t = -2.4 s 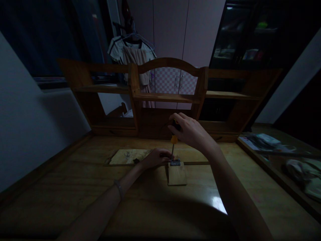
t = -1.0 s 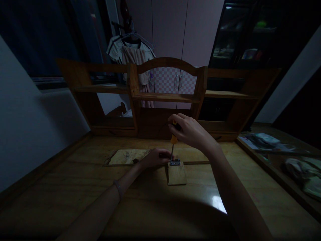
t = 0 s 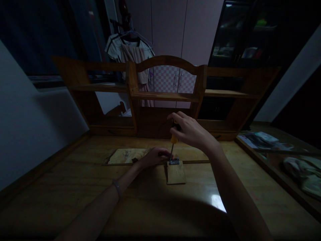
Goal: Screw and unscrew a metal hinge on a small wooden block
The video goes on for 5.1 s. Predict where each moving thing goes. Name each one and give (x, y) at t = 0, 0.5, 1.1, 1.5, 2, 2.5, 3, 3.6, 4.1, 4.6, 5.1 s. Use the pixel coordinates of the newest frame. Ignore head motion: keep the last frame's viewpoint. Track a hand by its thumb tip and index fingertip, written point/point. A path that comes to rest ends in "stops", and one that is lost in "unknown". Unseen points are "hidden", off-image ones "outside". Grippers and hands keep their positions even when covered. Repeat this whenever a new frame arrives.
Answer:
right hand: (174, 128)/(169, 121) (174, 126)/(169, 115) (173, 125)/(170, 120) (172, 124)/(171, 122) (172, 125)/(171, 123) (175, 128)/(172, 124) (171, 126)/(171, 124) (171, 125)/(167, 118) (175, 127)/(168, 113) (174, 127)/(167, 114) (172, 127)/(166, 116)

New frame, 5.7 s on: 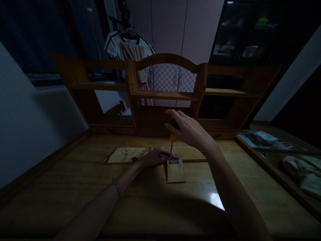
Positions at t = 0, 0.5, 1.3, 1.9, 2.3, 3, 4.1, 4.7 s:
yellow and black screwdriver: (173, 136) (173, 136) (173, 136) (171, 136) (171, 136) (172, 137) (197, 119) (200, 120)
right hand: (169, 125)/(166, 113) (172, 128)/(166, 114) (170, 129)/(167, 119) (172, 131)/(165, 119) (171, 130)/(166, 120) (170, 129)/(165, 121) (204, 109)/(199, 100) (205, 109)/(202, 100)

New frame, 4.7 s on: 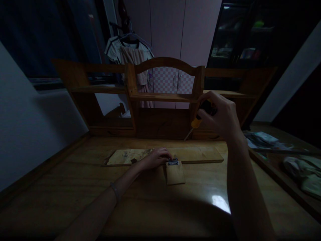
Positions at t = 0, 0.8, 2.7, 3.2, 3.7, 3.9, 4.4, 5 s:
yellow and black screwdriver: (197, 121) (199, 122) (209, 122) (209, 126) (191, 136) (188, 136) (185, 138) (181, 138)
left hand: (170, 160)/(172, 160) (170, 158)/(172, 159) (121, 141)/(118, 144) (130, 136)/(127, 138) (177, 158)/(177, 157) stops
right hand: (202, 110)/(198, 102) (202, 110)/(200, 101) (214, 108)/(210, 96) (211, 111)/(207, 103) (192, 126)/(189, 124) (188, 126)/(186, 124) (184, 127)/(184, 125) (177, 128)/(181, 124)

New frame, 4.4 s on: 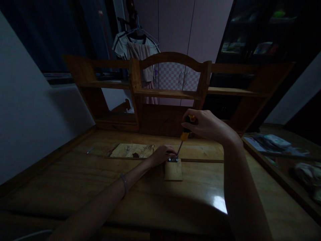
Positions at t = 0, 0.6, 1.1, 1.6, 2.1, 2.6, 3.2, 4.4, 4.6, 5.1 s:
left hand: (176, 155)/(177, 156) (177, 155)/(177, 155) (177, 156)/(177, 156) (178, 156)/(177, 156) (177, 155)/(180, 154) (174, 146)/(176, 150) (176, 149)/(177, 151) (177, 156)/(181, 153) stops
right hand: (185, 124)/(185, 122) (178, 125)/(182, 121) (180, 125)/(179, 117) (178, 126)/(175, 118) (177, 121)/(177, 117) (176, 121)/(181, 120) (180, 122)/(179, 120) (179, 123)/(176, 116) (179, 124)/(176, 114) (180, 124)/(177, 118)

